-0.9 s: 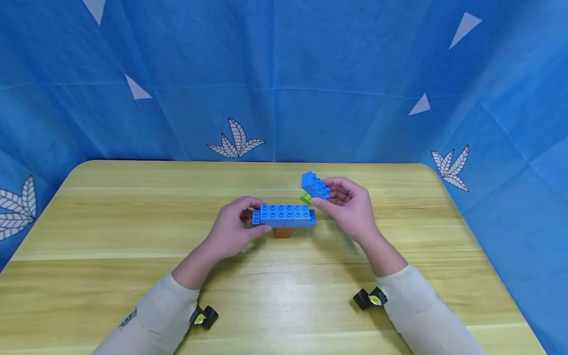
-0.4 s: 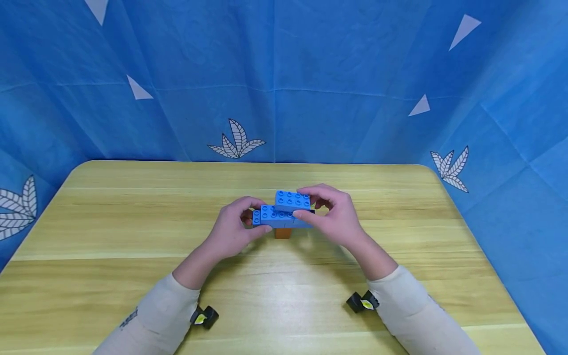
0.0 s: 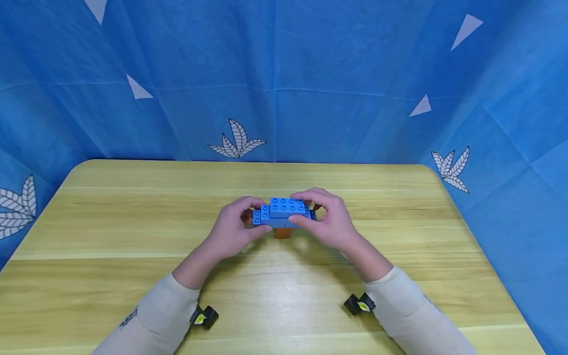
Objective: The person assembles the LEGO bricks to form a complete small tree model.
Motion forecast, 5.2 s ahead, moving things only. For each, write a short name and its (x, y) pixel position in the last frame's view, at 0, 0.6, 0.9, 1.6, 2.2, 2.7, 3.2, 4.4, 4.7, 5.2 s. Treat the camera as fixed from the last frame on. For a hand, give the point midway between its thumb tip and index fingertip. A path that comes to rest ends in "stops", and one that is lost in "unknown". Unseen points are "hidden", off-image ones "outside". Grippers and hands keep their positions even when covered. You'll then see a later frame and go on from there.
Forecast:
lime green square LEGO brick: (309, 194) (309, 194) (309, 194) (309, 194) (310, 196) (311, 194) (308, 185) (292, 201) stops
left hand: (271, 216) (283, 205) (282, 205) (282, 207) stops
right hand: (292, 207) (293, 208) (296, 210) (297, 211) (317, 197) (310, 194) (307, 185) (287, 201) stops

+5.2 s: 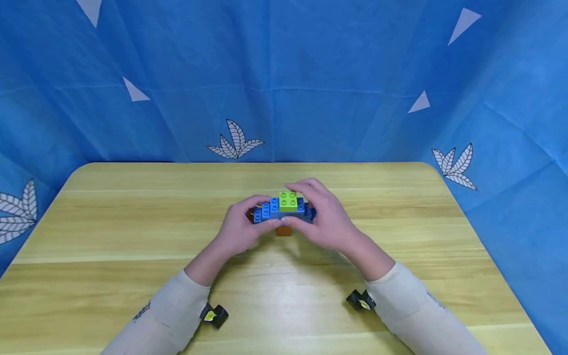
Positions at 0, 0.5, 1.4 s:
blue 2x4 LEGO brick: (287, 211) (287, 212) (282, 189)
lime green square LEGO brick: (288, 201) (288, 201) (282, 178)
blue LEGO tree with orange trunk: (285, 219) (285, 220) (282, 206)
left hand: (280, 210) (266, 211) (261, 202)
right hand: (286, 202) (311, 215) (308, 200)

